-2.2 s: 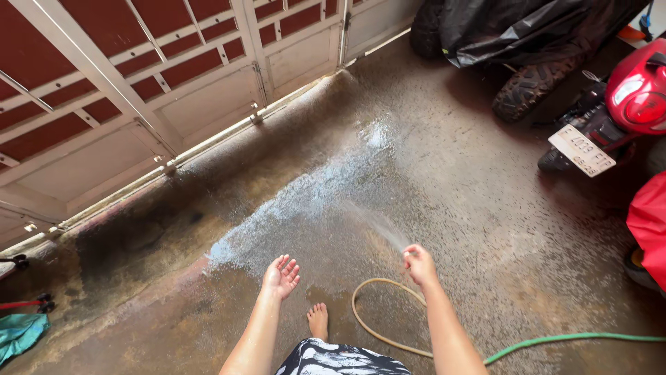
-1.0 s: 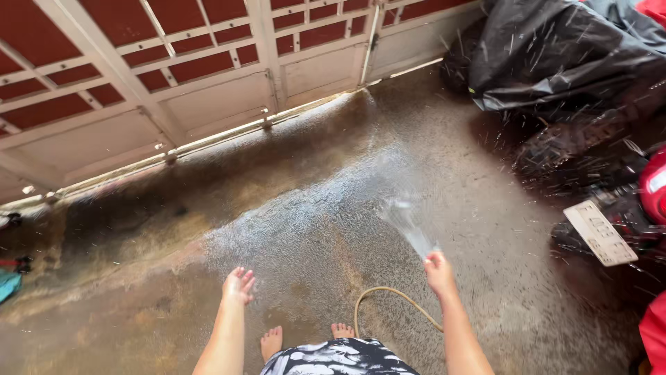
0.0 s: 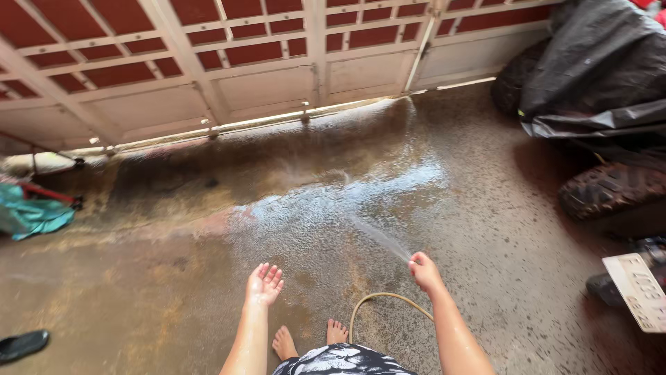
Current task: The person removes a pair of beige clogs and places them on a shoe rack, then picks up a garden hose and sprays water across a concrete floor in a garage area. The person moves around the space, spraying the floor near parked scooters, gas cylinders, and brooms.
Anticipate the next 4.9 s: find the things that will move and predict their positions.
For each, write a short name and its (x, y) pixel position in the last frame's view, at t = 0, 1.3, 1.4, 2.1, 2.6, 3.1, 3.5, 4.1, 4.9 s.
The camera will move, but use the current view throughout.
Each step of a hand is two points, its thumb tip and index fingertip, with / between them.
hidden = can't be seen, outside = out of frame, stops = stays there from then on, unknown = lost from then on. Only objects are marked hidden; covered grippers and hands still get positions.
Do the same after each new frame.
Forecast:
green and beige garden hose: (385, 294) outside outside outside outside outside outside outside (665, 346)
left hand: (262, 262)/(268, 262) outside outside outside (423, 310)/(430, 317) (419, 316)/(418, 314) (417, 302)/(420, 302) (448, 248)/(452, 251) (518, 222)/(520, 225)
right hand: (409, 260)/(410, 260) (308, 344)/(301, 347) (313, 326)/(308, 337) (388, 358)/(384, 338) outside outside/(597, 370) outside/(620, 373) (640, 342)/(635, 336) outside/(664, 262)

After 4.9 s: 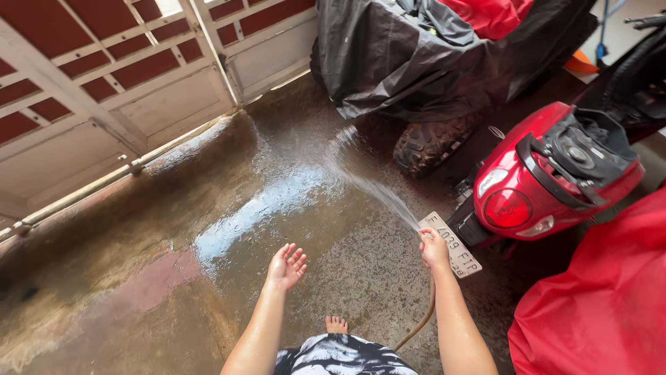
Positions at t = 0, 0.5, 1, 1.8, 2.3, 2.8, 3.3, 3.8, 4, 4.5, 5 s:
green and beige garden hose: (425, 320) (421, 307) (417, 333) outside outside outside outside outside outside outside outside
left hand: (287, 245)/(293, 245) (275, 250)/(281, 251) (265, 271)/(272, 270) outside outside outside outside outside outside outside outside
right hand: (419, 236)/(415, 233) (406, 228)/(403, 226) (393, 246)/(390, 243) (275, 320)/(270, 320) outside (229, 360)/(226, 360) (275, 356)/(269, 362) outside outside outside outside

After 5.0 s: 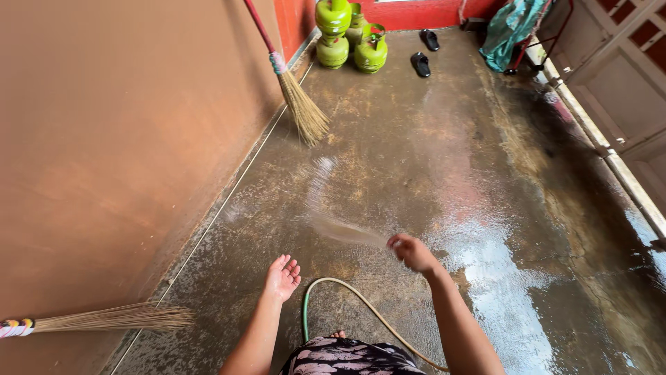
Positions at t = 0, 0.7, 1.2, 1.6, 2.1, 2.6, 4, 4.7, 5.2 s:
green and beige garden hose: (359, 295) (347, 297) (387, 328) (409, 345) (419, 351) (409, 337) (424, 279) (452, 263) (407, 236)
left hand: (283, 255)/(289, 255) (263, 279)/(269, 277) (310, 301)/(317, 299) (332, 318)/(338, 316) (351, 312)/(356, 309) (337, 297)/(342, 296) (417, 246)/(425, 259) (413, 202)/(424, 208) (376, 134)/(381, 143)
right hand: (402, 245)/(394, 240) (376, 241)/(366, 235) (425, 262)/(419, 262) (464, 288)/(456, 285) (502, 317)/(493, 310) (481, 308)/(473, 306) (413, 184)/(409, 188) (431, 186)/(426, 171) (425, 162)/(420, 155)

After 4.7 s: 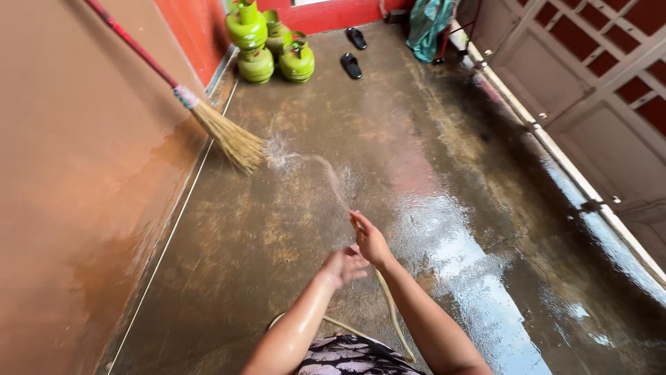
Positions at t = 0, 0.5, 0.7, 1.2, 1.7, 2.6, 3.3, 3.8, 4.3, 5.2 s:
green and beige garden hose: (392, 312) (339, 298) (350, 278) (356, 220) (334, 256) outside outside outside outside outside
left hand: (347, 244)/(359, 249) (300, 170)/(306, 179) (290, 173)/(293, 182) (236, 162)/(242, 166) (282, 162)/(287, 166) (396, 291)/(396, 297) outside (502, 312)/(496, 319) (522, 370)/outside (511, 312)/(506, 315)
right hand: (360, 228)/(353, 212) (347, 206)/(342, 198) (345, 176)/(342, 169) (317, 150)/(314, 147) (379, 198)/(378, 193) outside outside outside outside outside

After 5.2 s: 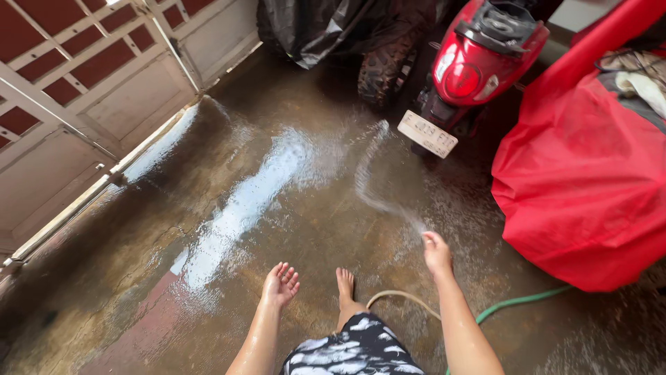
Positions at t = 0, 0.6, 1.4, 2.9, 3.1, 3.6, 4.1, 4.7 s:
green and beige garden hose: (414, 299) (401, 252) (399, 205) (288, 231) (292, 231) (319, 338) outside outside
left hand: (281, 261)/(286, 263) (292, 200)/(297, 201) (274, 179)/(280, 180) (226, 184)/(238, 185) (305, 202)/(311, 217) (339, 308)/(327, 333) outside outside
right hand: (426, 240)/(422, 236) (404, 166)/(401, 163) (371, 144)/(365, 143) (311, 176)/(313, 172) (325, 181)/(331, 175) (380, 281)/(374, 276) outside outside

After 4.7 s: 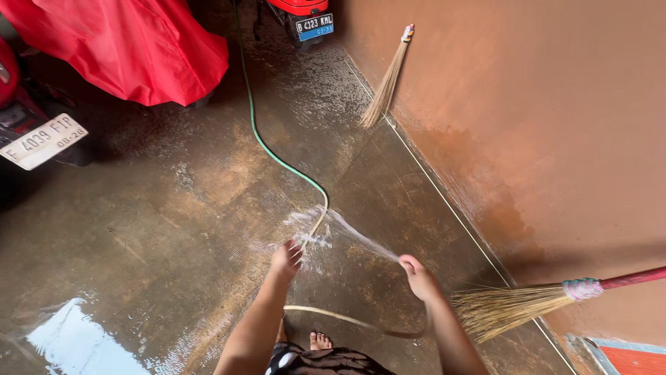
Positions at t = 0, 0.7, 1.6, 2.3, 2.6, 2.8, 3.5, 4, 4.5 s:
green and beige garden hose: (312, 309) (275, 265) (228, 246) (251, 239) (258, 244) (264, 248) (308, 241) (331, 231) (330, 198)
left hand: (288, 241)/(296, 240) (212, 257)/(221, 255) (102, 261)/(113, 258) (134, 242)/(143, 241) (182, 225)/(189, 226) (219, 217)/(225, 219) (322, 200)/(325, 203) (333, 195)/(336, 198) (302, 165)/(304, 167)
right hand: (402, 263)/(399, 260) (371, 244)/(364, 243) (234, 195)/(231, 194) (283, 212)/(281, 209) (343, 242)/(341, 230) (368, 268)/(363, 263) (464, 255)/(461, 251) (458, 244)/(453, 239) (420, 188)/(416, 184)

